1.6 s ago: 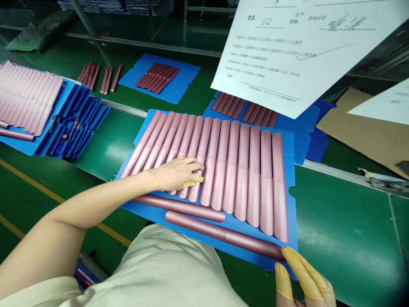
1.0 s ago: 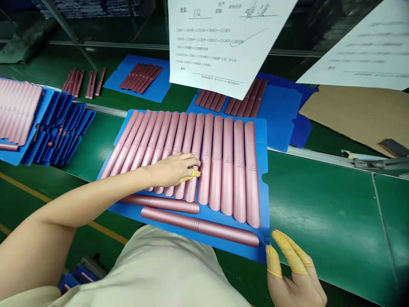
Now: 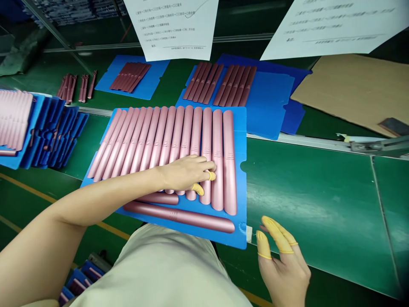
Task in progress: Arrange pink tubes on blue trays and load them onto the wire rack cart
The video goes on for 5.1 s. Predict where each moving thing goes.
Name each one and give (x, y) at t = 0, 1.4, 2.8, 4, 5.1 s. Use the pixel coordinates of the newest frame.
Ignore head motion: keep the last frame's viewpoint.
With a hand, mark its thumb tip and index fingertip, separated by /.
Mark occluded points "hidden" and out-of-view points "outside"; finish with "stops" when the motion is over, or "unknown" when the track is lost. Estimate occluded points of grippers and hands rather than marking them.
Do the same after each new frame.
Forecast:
blue tray of pink tubes: (173, 171) (167, 164) (160, 172) stops
pink tube: (206, 154) (206, 154) (203, 160) (267, 174) (320, 195)
left hand: (203, 194)/(212, 180) (208, 153)/(212, 154) (205, 150)/(212, 154) (281, 165)/(259, 109) (234, 169)/(241, 161)
right hand: (259, 235)/(267, 221) (235, 221)/(231, 205) (210, 204)/(197, 201) (268, 276)/(289, 297) (319, 207)/(326, 202)

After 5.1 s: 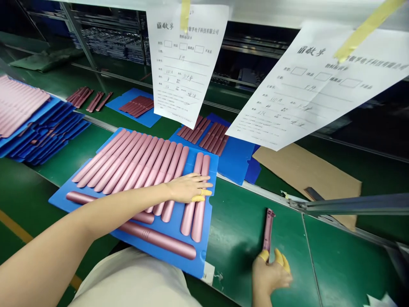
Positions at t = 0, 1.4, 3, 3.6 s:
pink tube: (267, 239) hidden (247, 259) (247, 259)
pink tube: hidden (229, 159) (189, 240) (185, 196)
left hand: (204, 199)/(211, 195) (205, 200)/(212, 195) (159, 269)/(177, 242) (173, 186)/(181, 176)
right hand: (265, 249)/(271, 245) (227, 154)/(228, 160) (162, 286)/(198, 257) (181, 218)/(192, 203)

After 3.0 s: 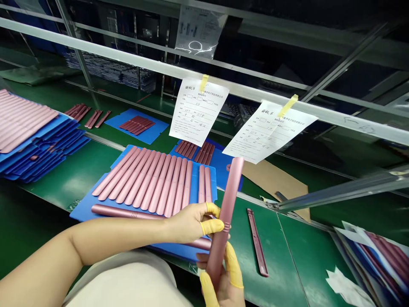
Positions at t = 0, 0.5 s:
pink tube: (224, 223) (202, 200)
left hand: (229, 226)/(221, 223) (191, 193)/(195, 185)
right hand: (208, 264)/(223, 245) (202, 219)/(209, 205)

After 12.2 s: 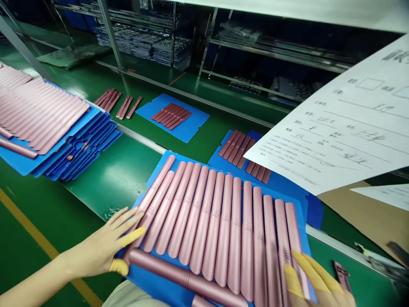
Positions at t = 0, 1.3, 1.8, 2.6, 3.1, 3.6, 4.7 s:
blue tray of pink tubes: (217, 239) (213, 247) stops
pink tube: (225, 229) (225, 229) (225, 229) (225, 229) (225, 229) (225, 229) (240, 209)
pink tube: (187, 279) (187, 279) (187, 279) (188, 283) (191, 279) (195, 286) (195, 291)
left hand: (125, 273)/(145, 230) (140, 272)/(162, 257) (155, 272)/(147, 279) (159, 273)/(161, 259) (158, 272)/(163, 262) outside (233, 291)/(244, 270)
right hand: (287, 269)/(295, 252) (236, 178)/(233, 173) (230, 176)/(227, 173) outside/(192, 293) (208, 301)/(192, 286) (244, 217)/(237, 207) (254, 172)/(250, 171)

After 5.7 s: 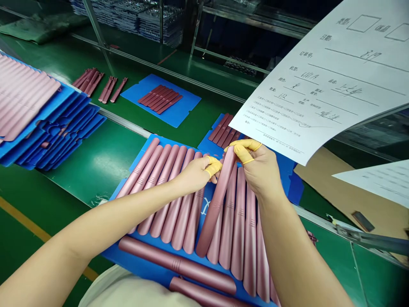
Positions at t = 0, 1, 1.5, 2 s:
pink tube: (216, 202) (205, 218) stops
left hand: (220, 165)/(219, 174) (141, 180)/(139, 163) (113, 237)/(132, 196) (115, 229)/(132, 191)
right hand: (235, 145)/(232, 146) (274, 212)/(274, 207) unknown

